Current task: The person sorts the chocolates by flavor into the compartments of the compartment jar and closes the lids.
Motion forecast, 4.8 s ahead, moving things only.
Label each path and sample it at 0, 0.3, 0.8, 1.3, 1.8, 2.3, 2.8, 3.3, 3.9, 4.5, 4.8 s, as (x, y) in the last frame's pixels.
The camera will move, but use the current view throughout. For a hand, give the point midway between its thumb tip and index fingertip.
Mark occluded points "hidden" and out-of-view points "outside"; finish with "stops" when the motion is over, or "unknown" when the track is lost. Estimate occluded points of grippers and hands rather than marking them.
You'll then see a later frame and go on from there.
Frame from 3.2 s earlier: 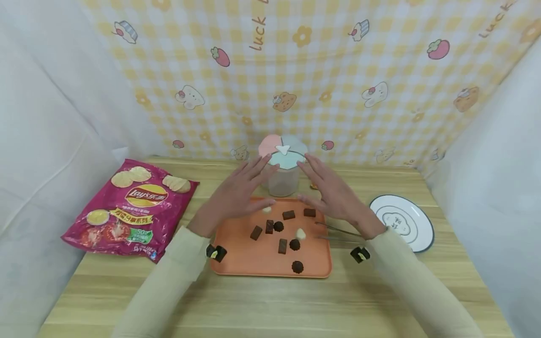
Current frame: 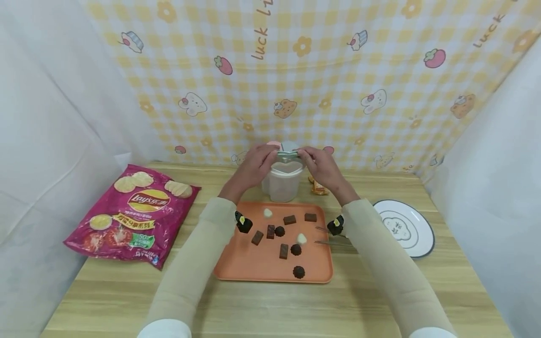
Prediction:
metal tongs: (340, 239) (340, 239) (340, 239) (340, 239) (340, 239) (341, 237) (340, 236) (331, 230) (330, 237) (326, 239) (327, 239)
right hand: (294, 153) (294, 153) (294, 151) (310, 160) (329, 213) (343, 240) (346, 244) (336, 240) (336, 246) stops

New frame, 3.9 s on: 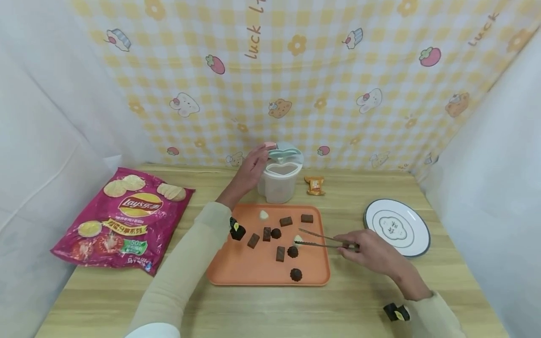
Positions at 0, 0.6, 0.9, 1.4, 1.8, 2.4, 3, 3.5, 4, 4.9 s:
metal tongs: (328, 241) (325, 244) (325, 244) (324, 241) (324, 240) (307, 226) (304, 227) (304, 227) (304, 223) (309, 182)
white heart-shaped chocolate: (298, 239) (295, 238) (295, 238) (293, 234) (280, 221) (280, 221) (280, 221) (280, 221) (281, 215) (288, 164)
right hand: (333, 248) (331, 249) (331, 248) (332, 246) (331, 243) (315, 232) (307, 232) (306, 232) (310, 228) (316, 190)

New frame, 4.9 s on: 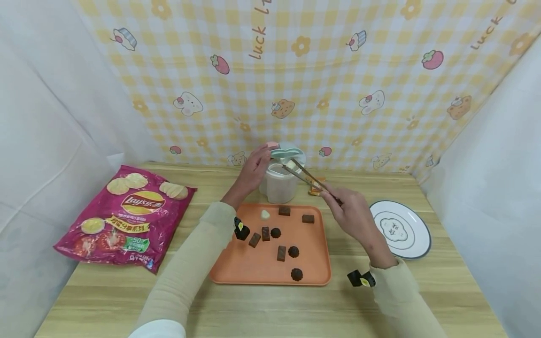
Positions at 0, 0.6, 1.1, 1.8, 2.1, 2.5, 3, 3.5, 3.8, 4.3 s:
metal tongs: (312, 182) (310, 183) (310, 183) (303, 203) (295, 214) (288, 220) stops
white heart-shaped chocolate: (291, 164) (292, 167) (285, 179) (276, 195) stops
right hand: (318, 190) (316, 189) (315, 190) (309, 209) (299, 220) (295, 228) stops

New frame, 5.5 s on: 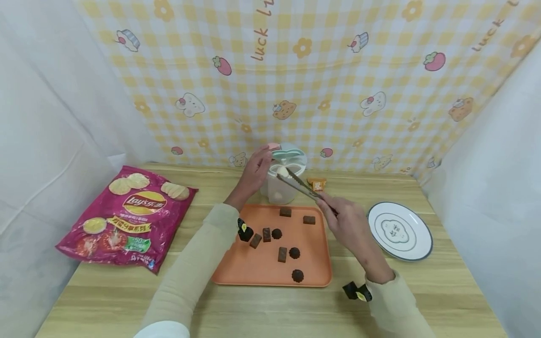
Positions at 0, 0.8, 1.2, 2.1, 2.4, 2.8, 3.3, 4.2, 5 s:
metal tongs: (306, 190) (307, 184) (306, 184) (312, 189) (318, 208) (322, 235) (326, 240) stops
white heart-shaped chocolate: (282, 172) (287, 167) (286, 168) (285, 197) stops
right hand: (315, 200) (314, 192) (313, 192) (317, 198) (323, 216) (326, 241) (331, 246) (330, 243) (309, 163)

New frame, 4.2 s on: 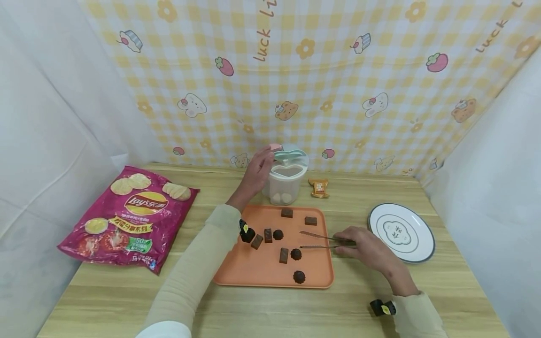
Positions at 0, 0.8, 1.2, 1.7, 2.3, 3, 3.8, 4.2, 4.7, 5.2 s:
left hand: (273, 153) (274, 152) (274, 152) (274, 154) (277, 164) (279, 167) (281, 167) (268, 154) (277, 158) (280, 168)
right hand: (332, 245) (311, 164) (299, 148) (296, 154) (295, 162) (297, 166) (292, 150) (300, 154) (298, 158) (293, 165)

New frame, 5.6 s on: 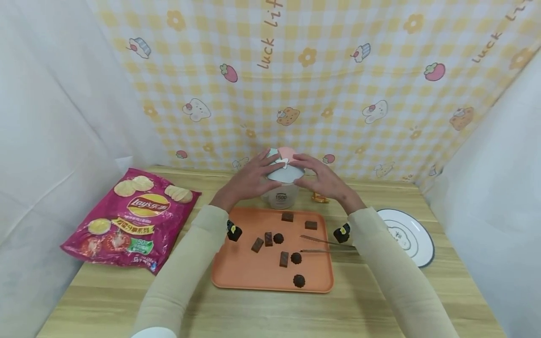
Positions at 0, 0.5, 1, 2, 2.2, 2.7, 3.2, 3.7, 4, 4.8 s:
left hand: (280, 173) (279, 172) (279, 173) (276, 161) stops
right hand: (289, 172) (290, 174) (291, 174) (293, 163) (294, 161) (294, 162) (319, 179) (334, 236) (337, 250) (336, 251)

